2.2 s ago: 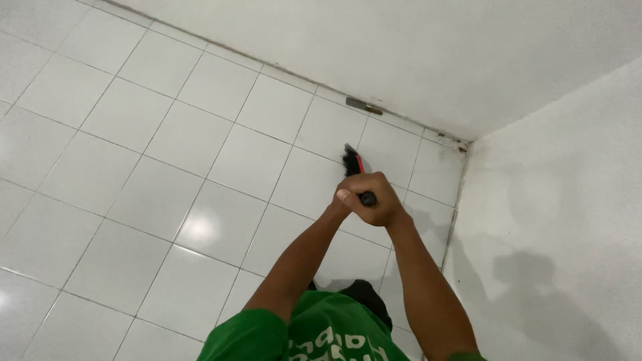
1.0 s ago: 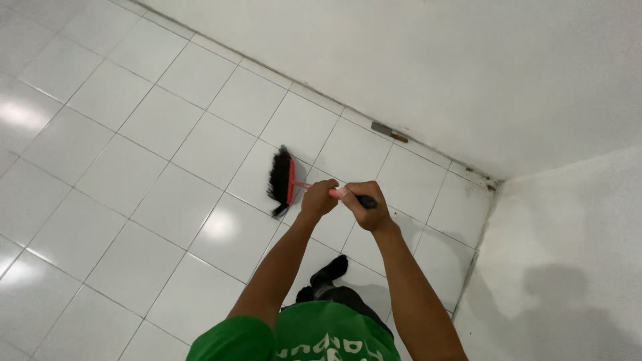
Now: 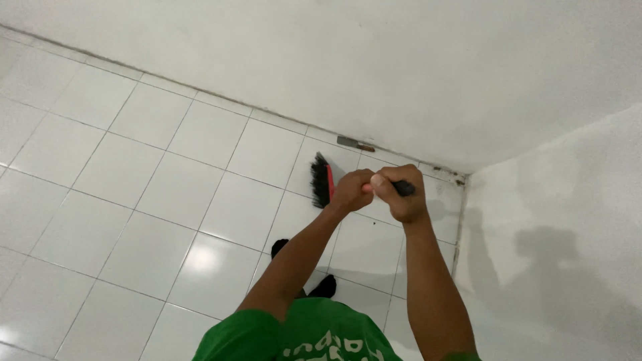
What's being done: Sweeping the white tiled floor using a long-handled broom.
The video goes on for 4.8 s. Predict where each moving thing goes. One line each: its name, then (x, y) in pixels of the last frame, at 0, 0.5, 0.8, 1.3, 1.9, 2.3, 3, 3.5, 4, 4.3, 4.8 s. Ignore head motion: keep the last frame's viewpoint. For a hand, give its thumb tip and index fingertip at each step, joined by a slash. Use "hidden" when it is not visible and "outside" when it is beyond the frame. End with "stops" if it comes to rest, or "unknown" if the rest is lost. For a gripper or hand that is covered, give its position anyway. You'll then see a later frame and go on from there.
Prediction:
red broom with black bristles: (331, 186) (279, 165) (293, 162) (339, 137) (244, 105) (267, 113) (363, 154) (383, 171) (346, 186) (377, 197) (408, 170)
left hand: (371, 185)/(373, 181) (315, 174)/(316, 172) (328, 174)/(332, 174) (352, 166)/(352, 166) (286, 124)/(286, 114) (298, 137)/(295, 129) (386, 188)/(386, 188) (415, 199)/(418, 195) (375, 196)/(382, 196) (404, 215)/(411, 216) (437, 201)/(440, 198)
right hand: (374, 180)/(370, 191) (319, 158)/(324, 173) (334, 149)/(340, 165) (302, 138)/(320, 153) (279, 96)/(278, 109) (293, 114)/(294, 130) (395, 161)/(393, 173) (422, 174)/(426, 188) (426, 175)/(423, 193) (449, 195)/(454, 217) (469, 182)/(464, 199)

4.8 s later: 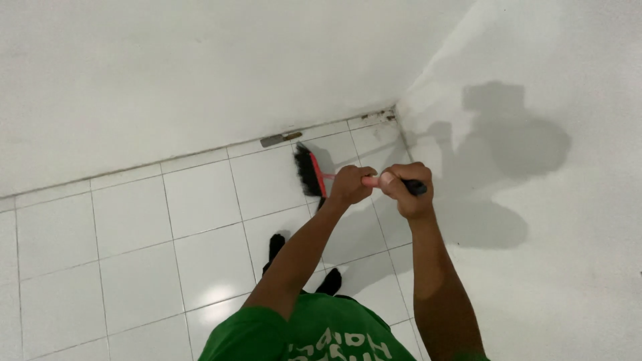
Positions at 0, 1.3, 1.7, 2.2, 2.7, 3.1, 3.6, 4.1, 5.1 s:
red broom with black bristles: (329, 176) (336, 164) (326, 201) (318, 294) (308, 342) (337, 256) (341, 140) (336, 156) (341, 131)
left hand: (373, 180)/(374, 175) (374, 199)/(385, 191) (354, 233)/(365, 232) (335, 335)/(356, 347) outside (316, 293)/(321, 291) (342, 191)/(343, 196) (338, 213)/(339, 216) (344, 182)/(344, 186)
right hand: (384, 176)/(389, 192) (410, 188)/(401, 206) (348, 238)/(341, 253) outside outside (302, 257)/(298, 263) (332, 148)/(321, 158) (346, 216)/(320, 214) (356, 159)/(340, 164)

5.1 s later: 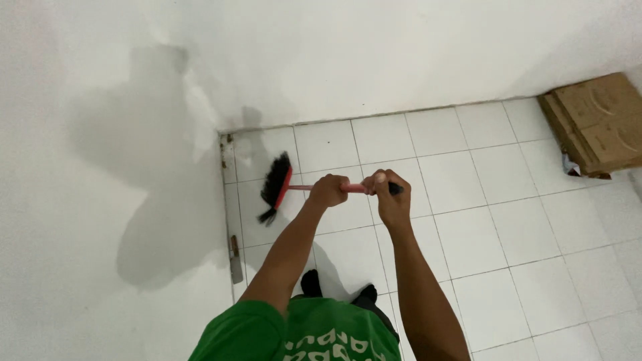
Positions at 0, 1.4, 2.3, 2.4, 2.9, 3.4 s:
red broom with black bristles: (307, 188) (348, 139) (407, 94) (397, 90) (321, 84) (363, 69)
left hand: (342, 193)/(345, 193) (372, 154)/(379, 152) (429, 118)/(437, 119) (420, 114)/(425, 116) (352, 98)/(356, 99) (399, 81)/(403, 83)
right hand: (381, 172)/(374, 189) (425, 112)/(412, 132) (469, 62)/(454, 78) (449, 62)/(434, 80) (388, 22)/(382, 53) outside/(456, 20)

